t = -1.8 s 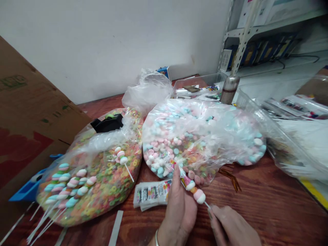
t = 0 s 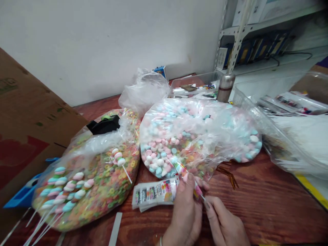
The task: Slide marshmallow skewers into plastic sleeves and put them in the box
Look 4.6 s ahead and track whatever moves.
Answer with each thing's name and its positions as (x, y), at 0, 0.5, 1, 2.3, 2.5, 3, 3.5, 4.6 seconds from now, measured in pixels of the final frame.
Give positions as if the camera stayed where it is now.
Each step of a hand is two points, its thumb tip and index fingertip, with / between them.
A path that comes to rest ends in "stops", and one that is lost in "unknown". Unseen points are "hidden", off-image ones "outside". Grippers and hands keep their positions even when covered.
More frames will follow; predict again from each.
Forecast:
pastel marshmallow skewer: (187, 178) (195, 171) (187, 173) (189, 179) (197, 178) (212, 175) (209, 176) (201, 164)
clear printed plastic sleeve: (184, 175) (195, 171) (187, 173) (189, 179) (196, 178) (212, 175) (209, 176) (201, 164)
gold twist tie: hidden hidden hidden (222, 172) (223, 172) (203, 187) (197, 188) (196, 182)
left hand: (190, 173)/(196, 172) (202, 200)/(206, 181) (199, 190)/(202, 185) (182, 190)/(184, 186) (183, 187)/(189, 182) (194, 191)/(202, 180) (189, 187)/(197, 178) (194, 182)/(201, 179)
right hand: (207, 208)/(200, 203) (208, 189)/(205, 199) (205, 198)/(203, 208) (229, 164)/(228, 168) (232, 173)/(232, 179) (200, 185)/(208, 199) (197, 189)/(205, 201) (201, 185)/(200, 193)

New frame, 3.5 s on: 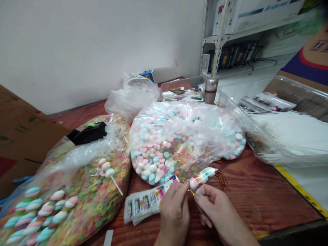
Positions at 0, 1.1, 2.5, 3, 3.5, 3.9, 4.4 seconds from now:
pastel marshmallow skewer: (202, 178) (194, 166) (181, 210) outside hidden hidden hidden
clear printed plastic sleeve: (202, 178) (194, 166) (181, 210) outside hidden hidden hidden
clear printed plastic sleeve: hidden hidden hidden hidden (149, 208) (154, 201) (172, 190)
left hand: (184, 192)/(191, 181) (189, 185)/(195, 182) (184, 238)/(192, 208) outside outside (153, 224)/(157, 215) (175, 218)/(178, 189)
right hand: (191, 192)/(200, 204) (196, 188)/(195, 196) unknown

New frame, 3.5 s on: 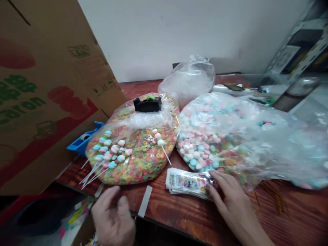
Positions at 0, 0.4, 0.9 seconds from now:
clear printed plastic sleeve: (191, 182) (193, 179) (224, 179)
left hand: (134, 197)/(126, 188) (198, 197)/(208, 192) (238, 204)/(235, 181)
right hand: (213, 187)/(210, 176) (219, 175)/(220, 180) (253, 179)/(250, 183)

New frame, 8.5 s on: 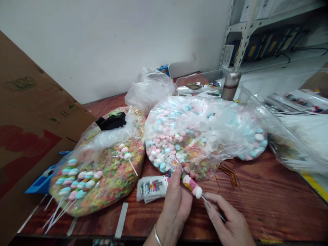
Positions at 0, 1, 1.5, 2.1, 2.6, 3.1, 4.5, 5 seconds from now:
pink and white marshmallow skewer: (189, 182) (191, 170) (191, 167) (189, 173) (184, 176) (213, 176) (213, 167) (206, 162)
clear printed plastic sleeve: (179, 172) (189, 167) (191, 167) (189, 173) (184, 176) (213, 176) (213, 167) (206, 162)
gold twist tie: (218, 184) (218, 184) (218, 184) (218, 184) (218, 184) (240, 187) (207, 182) (206, 182)
left hand: (180, 163)/(183, 164) (200, 177)/(208, 174) (202, 183)/(210, 182) (203, 189)/(205, 186) (191, 190)/(193, 193) (199, 183)/(208, 186) (207, 182)/(211, 179) (200, 176)/(202, 179)
right hand: (208, 208)/(203, 201) (207, 192)/(201, 191) (208, 189)/(206, 201) (203, 196)/(200, 202) (210, 209)/(207, 208) (237, 194)/(238, 198) (213, 184)/(212, 193) (207, 187)/(204, 186)

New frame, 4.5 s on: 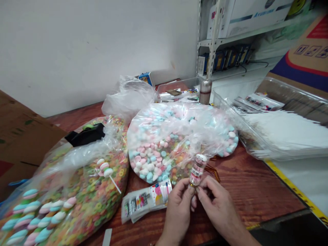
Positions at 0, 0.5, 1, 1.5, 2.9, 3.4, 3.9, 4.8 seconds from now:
pink and white marshmallow skewer: (197, 170) (191, 166) (193, 168) (190, 170) (215, 217) (128, 242) hidden hidden
clear printed plastic sleeve: (197, 170) (191, 166) (193, 168) (190, 170) (215, 217) (128, 242) hidden hidden
gold twist tie: (193, 186) (192, 187) (192, 184) (189, 186) hidden outside hidden hidden
left hand: (194, 187)/(197, 182) (186, 181)/(189, 184) (190, 184)/(196, 183) (190, 187)/(197, 187) (197, 206)/(213, 196) outside/(147, 222) outside (164, 215)/(145, 186)
right hand: (199, 187)/(199, 196) (194, 192)/(191, 191) (194, 183)/(198, 195) (193, 190)/(192, 191) (202, 204)/(208, 212) outside (158, 189)/(160, 192) (158, 193)/(160, 196)

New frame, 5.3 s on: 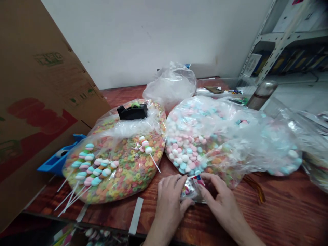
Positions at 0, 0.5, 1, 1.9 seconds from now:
clear printed plastic sleeve: (190, 186) (190, 186) (199, 181) (212, 184)
left hand: (188, 201)/(187, 178) (189, 204)/(187, 179) (203, 212)/(204, 198) (202, 174)/(202, 182)
right hand: (200, 186)/(198, 177) (202, 180)/(201, 187) (223, 174)/(217, 165) (248, 198)/(232, 197)

